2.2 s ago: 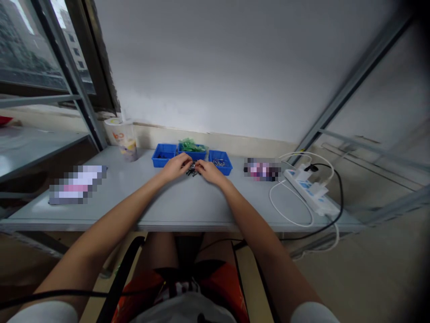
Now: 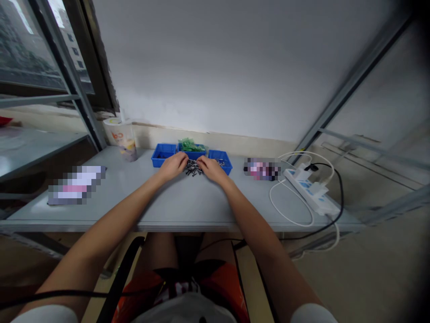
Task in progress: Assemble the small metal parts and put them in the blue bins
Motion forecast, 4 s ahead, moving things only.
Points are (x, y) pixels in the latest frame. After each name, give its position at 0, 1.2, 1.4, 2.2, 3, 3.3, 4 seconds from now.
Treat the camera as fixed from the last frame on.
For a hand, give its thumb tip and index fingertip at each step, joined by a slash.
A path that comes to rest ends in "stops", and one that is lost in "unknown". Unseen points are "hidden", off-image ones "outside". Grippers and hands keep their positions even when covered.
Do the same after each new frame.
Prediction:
left hand: (188, 159)/(187, 163) (186, 173)/(186, 174) (185, 173)/(186, 174) (189, 167)/(190, 167) (191, 165)/(192, 165) stops

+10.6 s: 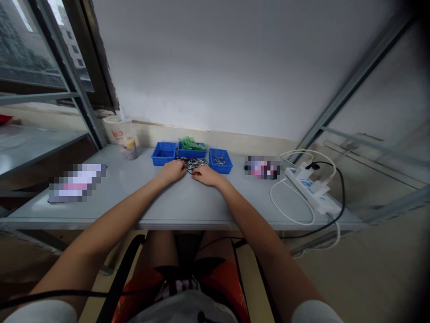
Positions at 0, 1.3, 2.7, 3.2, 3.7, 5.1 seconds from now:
left hand: (185, 169)/(183, 170) (191, 166)/(192, 167) (190, 165)/(190, 165) (191, 165)/(190, 165) (190, 165)/(188, 165) (192, 164)/(192, 164)
right hand: (194, 176)/(191, 177) (195, 166)/(193, 166) (197, 166)/(196, 166) (195, 170)/(192, 168) (194, 166)/(190, 163) (197, 163)/(195, 163)

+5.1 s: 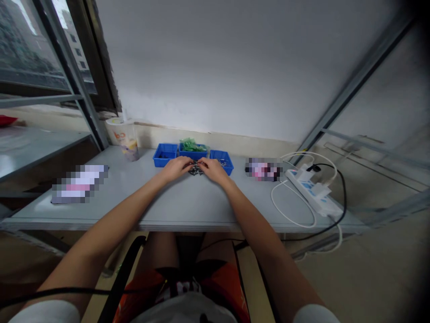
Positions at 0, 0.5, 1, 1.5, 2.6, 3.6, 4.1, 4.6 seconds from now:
small metal part: (196, 162) (195, 164) (195, 163) (195, 164) (194, 166) (166, 154) hidden hidden
left hand: (193, 166)/(194, 165) (195, 167)/(196, 166) (193, 168)/(194, 166) (194, 170)/(194, 169) (193, 172)/(192, 172) (169, 155)/(166, 156) (189, 173)/(191, 171) (186, 171)/(187, 169)
right hand: (199, 164)/(197, 165) (195, 170)/(192, 172) (196, 164)/(196, 169) (195, 167)/(195, 169) (194, 168)/(193, 169) (199, 173)/(197, 173) stops

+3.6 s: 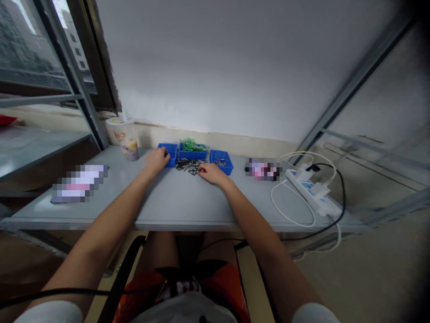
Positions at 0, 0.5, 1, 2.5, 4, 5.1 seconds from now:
left hand: (169, 155)/(166, 155) (189, 173)/(190, 171) (186, 171)/(187, 169) (190, 173)/(192, 174) (191, 174)/(194, 173) (193, 171)/(193, 173)

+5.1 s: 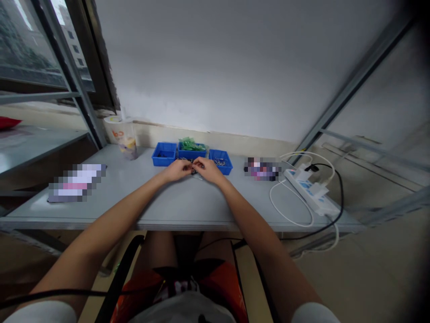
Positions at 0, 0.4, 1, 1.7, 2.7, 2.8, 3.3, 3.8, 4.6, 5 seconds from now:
left hand: (192, 171)/(192, 173) (191, 164)/(192, 164) (192, 162)/(192, 162) (193, 161)/(194, 161) (193, 163)/(193, 162) (193, 165)/(193, 164) (192, 169)/(193, 167) (192, 169)/(191, 170) (191, 175)/(191, 175) (191, 167)/(192, 168)
right hand: (193, 166)/(192, 166) (197, 163)/(196, 164) (193, 176)/(191, 176) (196, 162)/(193, 163) (195, 162)/(194, 165) (196, 161)/(194, 164) (194, 166)/(192, 167) (195, 166)/(193, 165) (192, 169)/(192, 169) (196, 167)/(196, 168)

